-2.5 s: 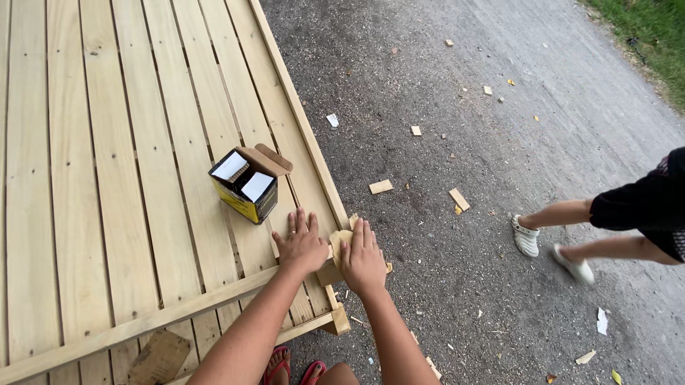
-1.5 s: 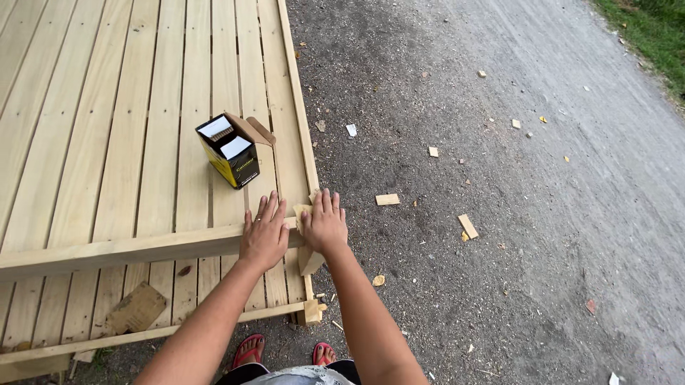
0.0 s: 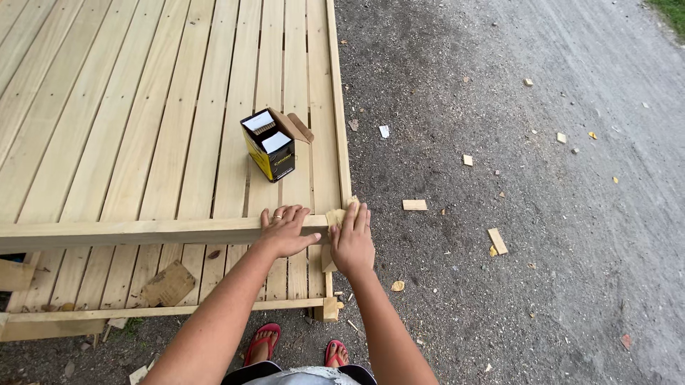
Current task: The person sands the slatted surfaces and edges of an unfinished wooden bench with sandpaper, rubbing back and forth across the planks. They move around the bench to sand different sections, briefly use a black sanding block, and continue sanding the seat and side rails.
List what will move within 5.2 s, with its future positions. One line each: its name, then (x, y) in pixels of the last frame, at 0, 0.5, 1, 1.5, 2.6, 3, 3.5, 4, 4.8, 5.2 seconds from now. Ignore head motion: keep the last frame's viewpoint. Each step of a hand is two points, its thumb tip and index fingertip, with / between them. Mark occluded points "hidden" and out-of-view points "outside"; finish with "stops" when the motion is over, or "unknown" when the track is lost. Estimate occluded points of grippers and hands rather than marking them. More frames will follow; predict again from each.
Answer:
worn tan and black sandpaper sheet: (339, 219) (336, 218) (335, 212) (343, 207) (344, 221) (343, 224) (337, 228) (343, 216) (345, 206) (344, 204)
left hand: (327, 238)/(313, 200) (328, 228)/(313, 197) (308, 207)/(304, 179) (305, 207)/(303, 184) (306, 207)/(302, 177) (308, 204)/(302, 175) (312, 200)/(310, 168) (314, 199)/(309, 167) (311, 199)/(300, 169) (310, 199)/(301, 171)
right hand: (329, 206)/(355, 181) (324, 209)/(347, 182) (323, 209)/(343, 183) (324, 225)/(343, 192) (329, 235)/(338, 202) (324, 239)/(338, 205) (308, 243)/(333, 209) (313, 234)/(340, 199) (321, 240)/(342, 197) (319, 235)/(341, 193)

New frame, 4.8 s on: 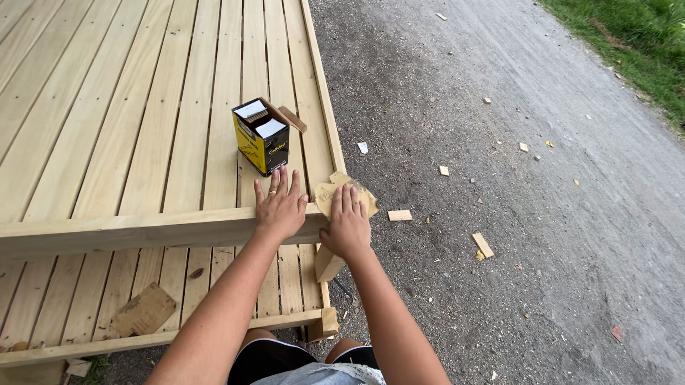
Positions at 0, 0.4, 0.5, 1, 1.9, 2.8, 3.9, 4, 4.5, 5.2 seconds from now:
worn tan and black sandpaper sheet: (344, 196) (342, 193) (342, 194) (330, 181) (320, 119) (304, 38) outside outside outside outside
left hand: (310, 187)/(297, 159) (309, 188)/(297, 162) (309, 189)/(296, 162) (320, 187)/(312, 175) (312, 123)/(300, 113) (296, 39)/(284, 34) outside outside outside outside
right hand: (321, 234)/(340, 186) (319, 228)/(339, 182) (319, 229)/(339, 183) (317, 181)/(333, 164) (306, 127)/(325, 126) (291, 37)/(307, 47) outside outside outside outside

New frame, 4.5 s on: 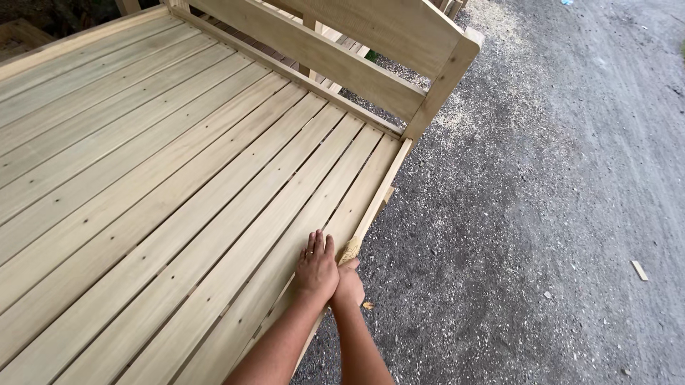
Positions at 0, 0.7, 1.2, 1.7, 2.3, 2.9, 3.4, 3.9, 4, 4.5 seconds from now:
worn tan and black sandpaper sheet: (351, 251) (391, 168) (397, 147) (380, 165) (176, 235) (40, 324) (98, 269) (126, 226) (126, 221) (119, 217)
left hand: (361, 260)/(326, 231) (376, 173)/(357, 157) (365, 176)/(349, 156) (281, 188)/(256, 170) (149, 217)/(158, 221) (34, 316)/outside (67, 265)/(27, 256) (86, 226)/(49, 219) (81, 226)/(47, 222) (27, 280)/outside
right hand: (347, 247)/(344, 268) (374, 169)/(390, 178) (384, 148)/(401, 157) (370, 172)/(383, 181) (171, 220)/(167, 234) (54, 285)/(65, 302) (101, 257)/(92, 262) (132, 212)/(121, 215) (135, 200)/(123, 203) (121, 215)/(109, 191)

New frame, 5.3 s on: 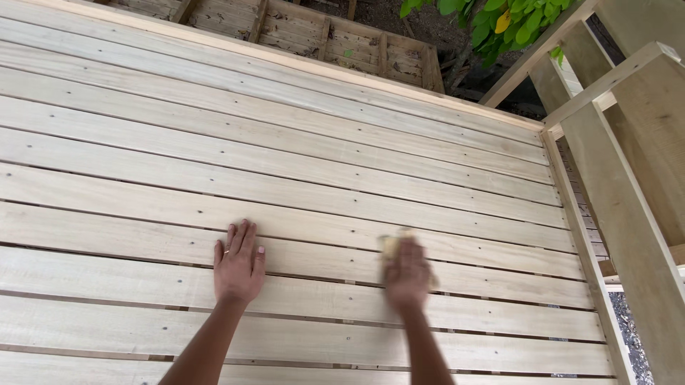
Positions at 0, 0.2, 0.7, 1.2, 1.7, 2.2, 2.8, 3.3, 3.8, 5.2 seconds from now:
worn tan and black sandpaper sheet: (404, 255) (413, 250) (446, 293) (279, 326) outside (400, 372) (543, 343) (531, 278) outside outside
left hand: (264, 243)/(255, 216) (269, 245)/(262, 217) (273, 244)/(263, 216) (271, 241)/(265, 210) (318, 298)/(314, 266) (385, 302)/(377, 274) (456, 285)/(449, 253) (445, 282)/(438, 251) (451, 283)/(447, 251) outside
right hand: (387, 251)/(406, 228) (392, 230)/(417, 213) (429, 283)/(456, 266) (273, 337)/(286, 290) (464, 375)/(510, 382) (360, 362)/(371, 323) (524, 336)/(541, 311) (512, 271)/(527, 252) (493, 381)/(509, 357) outside

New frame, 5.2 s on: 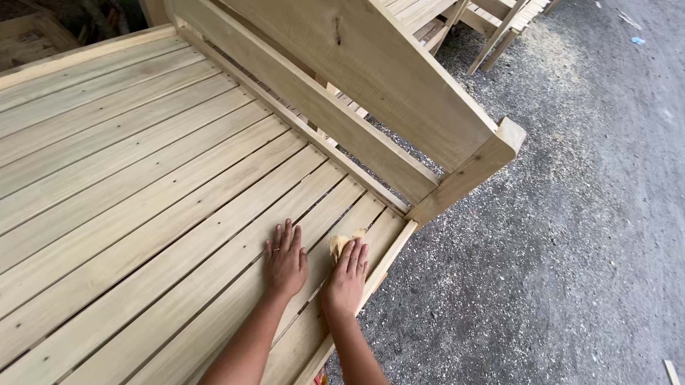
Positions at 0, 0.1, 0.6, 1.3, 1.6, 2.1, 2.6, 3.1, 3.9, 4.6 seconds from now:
worn tan and black sandpaper sheet: (346, 247) (350, 249) (388, 223) (342, 210) (321, 218) (347, 210) (324, 212) (346, 204) (332, 218) (264, 262)
left hand: (308, 242)/(300, 213) (318, 238)/(310, 210) (301, 228)/(294, 202) (298, 233)/(292, 208) (298, 233)/(293, 208) (298, 232)/(292, 207) (298, 231)/(293, 208) (298, 230)/(292, 207) (312, 224)/(297, 199) (229, 227)/(225, 208)
right hand: (335, 252)/(355, 221) (338, 251)/(365, 228) (381, 206)/(407, 206) (323, 214)/(337, 187) (314, 222)/(322, 199) (320, 218)/(326, 201) (309, 218)/(315, 192) (318, 209)/(326, 183) (313, 229)/(320, 202) (237, 274)/(242, 239)

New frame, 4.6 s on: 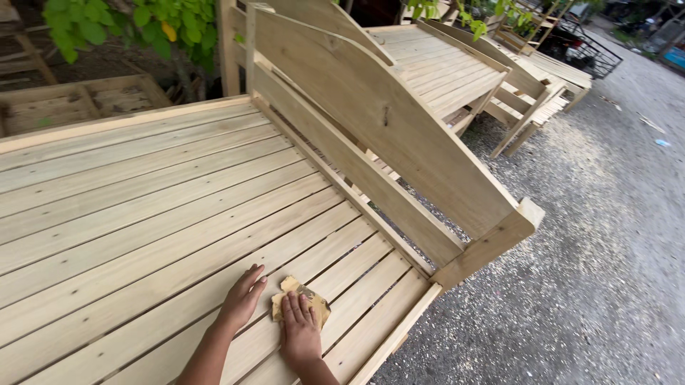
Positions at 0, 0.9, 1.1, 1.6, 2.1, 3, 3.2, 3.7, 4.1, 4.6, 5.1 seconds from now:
worn tan and black sandpaper sheet: (299, 303) (243, 292) (231, 263) (242, 252) (253, 193) (252, 203) (235, 211) (262, 199) (240, 208) (241, 209) (269, 196)
left hand: (276, 264)/(273, 248) (230, 256)/(247, 263) (216, 238)/(223, 246) (270, 261)/(257, 241) (282, 199)/(267, 181) (279, 212)/(261, 191) (262, 218)/(246, 203) (284, 203)/(270, 193) (257, 209)/(251, 198) (257, 212)/(248, 198) (283, 200)/(276, 186)
right hand: (274, 310)/(282, 278) (265, 258)/(249, 260) (276, 258)/(264, 256) (303, 242)/(308, 225) (303, 255)/(311, 235) stops

